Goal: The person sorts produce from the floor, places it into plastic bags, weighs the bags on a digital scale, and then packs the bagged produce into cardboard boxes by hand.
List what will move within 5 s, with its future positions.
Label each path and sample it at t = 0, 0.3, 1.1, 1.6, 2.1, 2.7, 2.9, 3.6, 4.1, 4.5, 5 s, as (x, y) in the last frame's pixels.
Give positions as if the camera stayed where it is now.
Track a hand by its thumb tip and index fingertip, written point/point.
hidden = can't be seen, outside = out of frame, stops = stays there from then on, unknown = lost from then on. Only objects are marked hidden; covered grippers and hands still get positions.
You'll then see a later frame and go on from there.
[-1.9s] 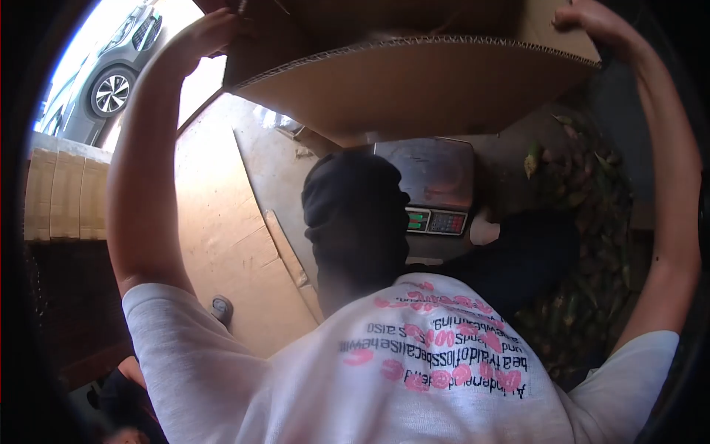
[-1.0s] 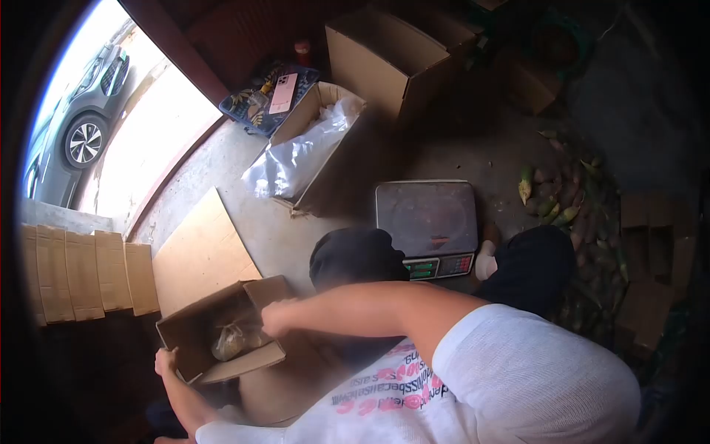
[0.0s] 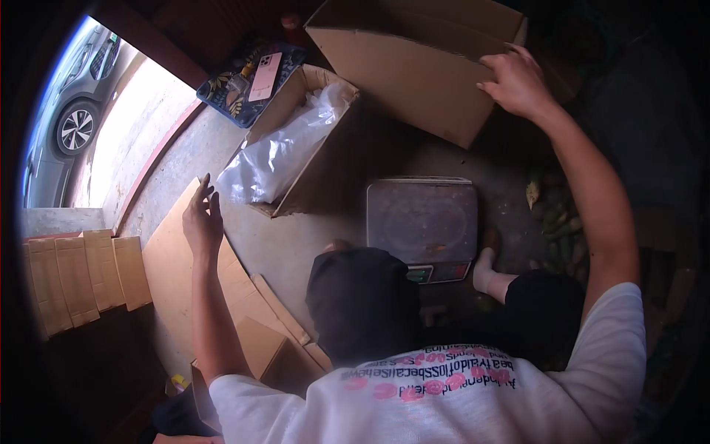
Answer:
open brown cardboard box: (416, 61) (507, 137) (446, 222) (452, 220) stops
clear plastic bag: (283, 147) (283, 147) (283, 147) (249, 138) (313, 48) (377, 37) (401, 31) (390, 100) (419, 43) (401, 97) (454, 225)
left hand: (213, 196)/(206, 176) (237, 184)/(220, 170) (239, 175)/(237, 171) (212, 75)/(213, 63) (296, 144)/(293, 126) (246, 64)/(233, 7) (332, 21)/(329, 8) unknown
right hand: (486, 86)/(486, 64) (605, 205)/(609, 188) (541, 270)/(537, 229) (238, 89)/(238, 58) outside outside outside (424, 229)/(430, 138) (483, 89)/(446, 59) (479, 109)/(472, 111) (553, 202)/(563, 201)

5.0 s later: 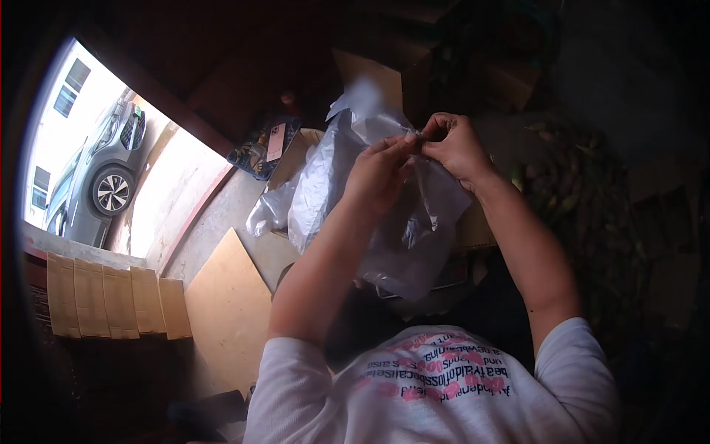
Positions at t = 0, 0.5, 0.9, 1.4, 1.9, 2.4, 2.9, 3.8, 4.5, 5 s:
clear plastic bag: (383, 194) (427, 130) (432, 151) (432, 184) (462, 210) (466, 213) (445, 213) (416, 219) (394, 216) (401, 207)
left hand: (402, 136)/(406, 136) (390, 180)/(380, 173) (438, 148)/(399, 98) (413, 176)/(415, 148) (482, 170)/(482, 148) (479, 166)/(472, 173) (421, 209)/(412, 190) (353, 207)/(369, 185) (349, 201)/(353, 180) (333, 207)/(339, 194)
right hand: (411, 145)/(423, 143) (483, 52)/(487, 57) (429, 68)/(424, 61) (495, 182)/(495, 171) (502, 164)/(502, 160) (493, 154)/(491, 155) (506, 157)/(502, 152) (409, 205)/(395, 201) (426, 218)/(422, 221) (607, 269)/(608, 262)

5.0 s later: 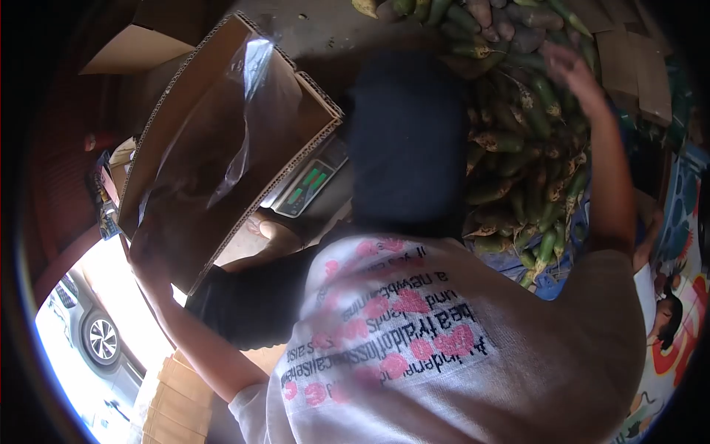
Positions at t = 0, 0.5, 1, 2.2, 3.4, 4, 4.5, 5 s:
clear plastic bag: (216, 144) (195, 157) (186, 159) (200, 161) stops
large green radish: hidden (459, 108) (448, 101) (499, 10) outside outside hidden hidden
left hand: (153, 235)/(147, 217) (148, 233)/(135, 228) (145, 250)/(135, 242) outside outside outside unknown
right hand: (551, 59)/(548, 49) (515, 154)/(510, 130) (455, 115)/(460, 92) (497, 31)/outside outside unknown

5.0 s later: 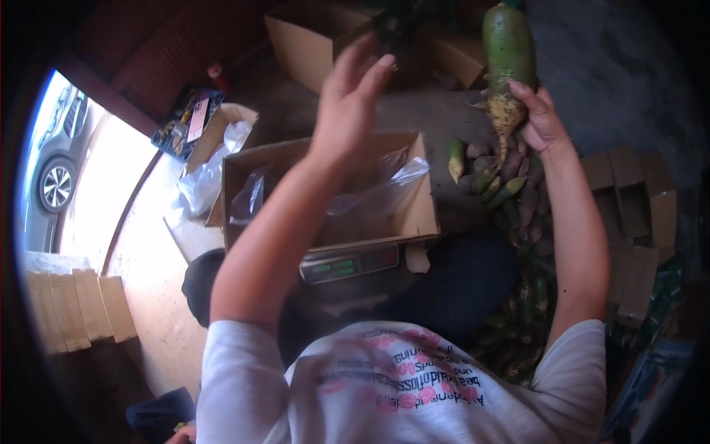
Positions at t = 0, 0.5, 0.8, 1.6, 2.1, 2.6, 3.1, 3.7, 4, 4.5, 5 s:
clear plastic bag: (338, 194) (302, 198) (294, 196) (282, 193) (331, 185) stops
large green radish: (508, 67) (324, 169) (305, 195) hidden hidden hidden hidden hidden hidden hidden hidden
long slender green radish: hidden hidden hidden hidden hidden hidden (478, 275) (467, 269) (467, 269) (462, 258) (516, 238)
plump green radish: hidden hidden hidden hidden hidden hidden hidden (487, 307) (501, 304) (526, 280) (526, 280)
left hand: (387, 58)/(377, 37) (281, 220)/(284, 202) (263, 220)/(262, 219) (240, 238)/(244, 235) (257, 224)/(265, 208) (270, 218)/(280, 189) (301, 197)/(315, 170) (294, 198)/(301, 173) (302, 197)/(311, 173) (296, 201)/(301, 176) (300, 199)/(309, 178)
right hand: (510, 85)/(499, 69) (351, 182)/(344, 150) (311, 212)/(319, 195) (325, 212)/(313, 200) (538, 261)/(540, 249) (496, 300)/(509, 289) (481, 284)/(492, 271) (496, 300)/(507, 295) (498, 299)/(505, 300) (460, 272)/(471, 261) (524, 248)/(508, 240)

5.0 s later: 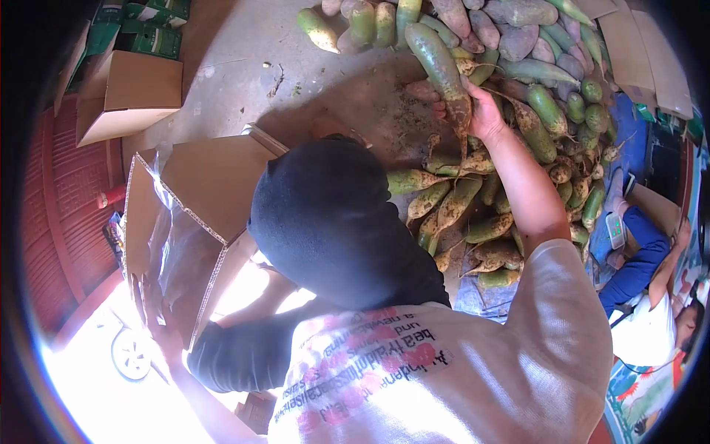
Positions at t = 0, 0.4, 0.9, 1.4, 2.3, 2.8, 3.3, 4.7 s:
clear plastic bag: (172, 244) (172, 244) (172, 244) (172, 244) (172, 244) (172, 244) (172, 244) (171, 262)
long slender green radish: (440, 72) (408, 96) (388, 102) stops
plump green radish: (483, 161) (483, 161) (479, 162) (470, 97) hidden hidden hidden (75, 312)
left hand: (157, 301)/(145, 282) (160, 305)/(149, 286) (160, 299)/(149, 279) (131, 196)/(118, 151) outside unknown
right hand: (466, 77)/(434, 80) (411, 112)/(416, 92) (488, 171)/(479, 144) (495, 71)/(479, 66) (420, 19)/outside outside unknown

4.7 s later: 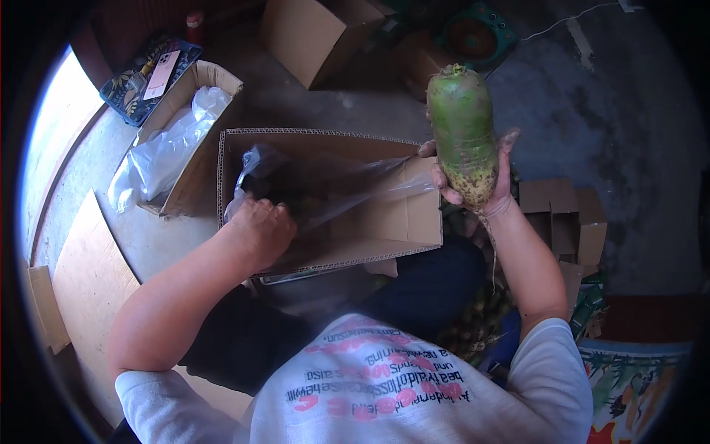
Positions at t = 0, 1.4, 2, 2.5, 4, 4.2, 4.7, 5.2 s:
clear plastic bag: (311, 189) (310, 207) (259, 185) stops
green radish with pale root: hidden hidden (445, 279) (445, 276) (512, 244) (537, 246) (536, 240) (553, 221)
left hand: (274, 236)/(278, 226) (265, 244)/(284, 239) (303, 252)/(324, 223) (350, 220)/(344, 196) (522, 220)/(515, 211) (514, 221)/(504, 198) (536, 224)/(519, 213) (494, 162)/(507, 141)
right hand: (522, 126)/(433, 121) (448, 194)/(433, 173) (431, 286)/(442, 288) (427, 282)/(447, 288) (509, 244)/(498, 240) (539, 247)/(520, 237) (537, 235)/(522, 228) (555, 225)/(538, 211)

